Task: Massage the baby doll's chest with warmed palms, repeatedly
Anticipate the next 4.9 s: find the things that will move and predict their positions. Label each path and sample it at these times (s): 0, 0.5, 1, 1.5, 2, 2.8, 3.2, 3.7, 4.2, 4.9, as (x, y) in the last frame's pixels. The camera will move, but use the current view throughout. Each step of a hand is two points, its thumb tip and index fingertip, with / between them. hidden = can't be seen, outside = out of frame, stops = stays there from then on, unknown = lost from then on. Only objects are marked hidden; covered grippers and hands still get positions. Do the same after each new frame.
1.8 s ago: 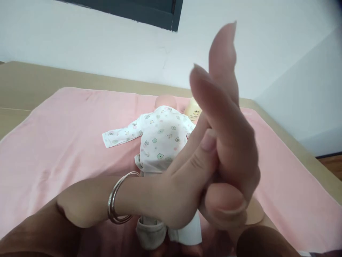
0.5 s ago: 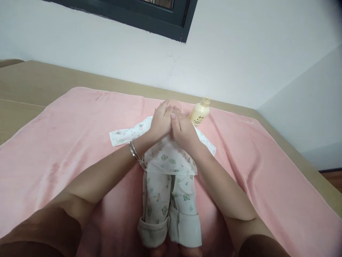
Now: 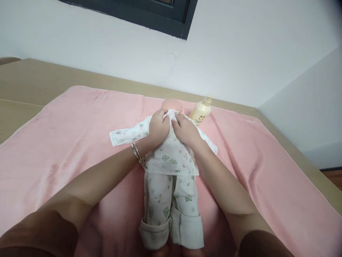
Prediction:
baby doll in white patterned pajamas: (171, 163) (171, 164) (177, 165) (180, 165) (181, 165) (179, 167) (177, 167) (176, 166) (172, 166) (180, 165)
left hand: (166, 118)/(170, 112) (166, 119)/(171, 117) (166, 120)/(169, 116) (168, 123)/(168, 120) (165, 120)/(166, 120) (172, 130)/(170, 122) (169, 126)/(167, 124) (168, 121)/(168, 123) (169, 122)/(167, 121) (168, 124)/(167, 127)
right hand: (173, 119)/(173, 118) (174, 121)/(178, 117) (173, 121)/(177, 116) (174, 123)/(175, 117) (177, 129)/(175, 128) (177, 121)/(176, 122) (177, 124)/(176, 128) (175, 128)/(176, 133) (174, 121)/(176, 126) (177, 123)/(175, 129)

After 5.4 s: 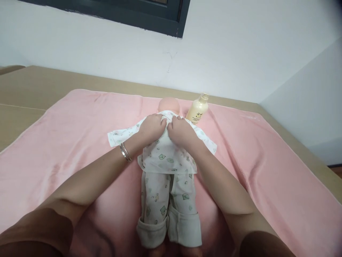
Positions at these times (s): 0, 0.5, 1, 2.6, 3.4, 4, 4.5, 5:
left hand: (164, 120)/(163, 124) (164, 120)/(164, 123) (164, 120)/(164, 122) (164, 124)/(164, 127) (166, 127)/(166, 125) (163, 122)/(167, 118) (160, 121)/(163, 117) (161, 121)/(163, 116)
right hand: (170, 124)/(170, 125) (169, 126)/(169, 126) (171, 120)/(172, 122) (171, 124)/(169, 125) (172, 122)/(172, 123) (170, 120)/(172, 118) (168, 122)/(166, 116) (169, 121)/(166, 113)

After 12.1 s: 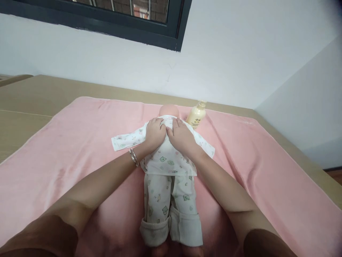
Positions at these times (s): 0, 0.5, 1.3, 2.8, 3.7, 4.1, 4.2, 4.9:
right hand: (168, 128)/(174, 119) (173, 126)/(176, 122) (170, 131)/(173, 125) (171, 126)/(175, 126) (171, 126)/(174, 126) (171, 126)/(174, 127) (172, 126)/(174, 126) (172, 126)/(173, 130)

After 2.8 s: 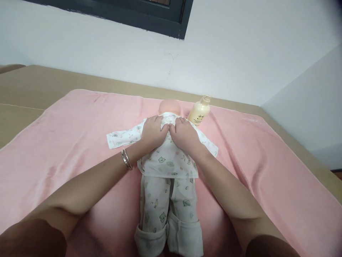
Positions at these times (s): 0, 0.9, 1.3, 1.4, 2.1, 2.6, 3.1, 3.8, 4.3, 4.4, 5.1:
left hand: (166, 125)/(165, 121) (165, 125)/(166, 120) (165, 125)/(165, 119) (165, 124)/(165, 120) (166, 126)/(166, 124) (166, 124)/(164, 121) (165, 125)/(163, 123) (167, 125)/(163, 126) (136, 96)/(133, 84) (138, 98)/(135, 85) (172, 95)/(172, 91)
right hand: (171, 124)/(175, 123) (171, 124)/(175, 123) (171, 124)/(174, 124) (172, 124)/(175, 124) (172, 123)/(173, 127) (173, 127)/(173, 126) (171, 124)/(175, 120) (181, 120)/(177, 119) (166, 125)/(167, 112) (163, 128)/(165, 117) (169, 124)/(166, 115)

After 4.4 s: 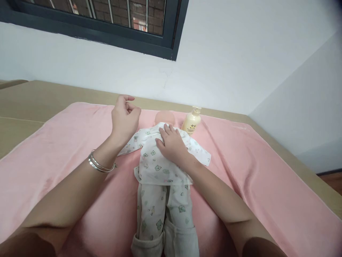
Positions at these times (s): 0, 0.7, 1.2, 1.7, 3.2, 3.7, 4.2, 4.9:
left hand: (137, 112)/(134, 101) (165, 109)/(166, 105) (175, 92)/(185, 101) (173, 94)/(184, 101) unknown
right hand: (159, 138)/(160, 128) (164, 134)/(162, 126) (195, 113)/(195, 97) (191, 118)/(189, 106) unknown

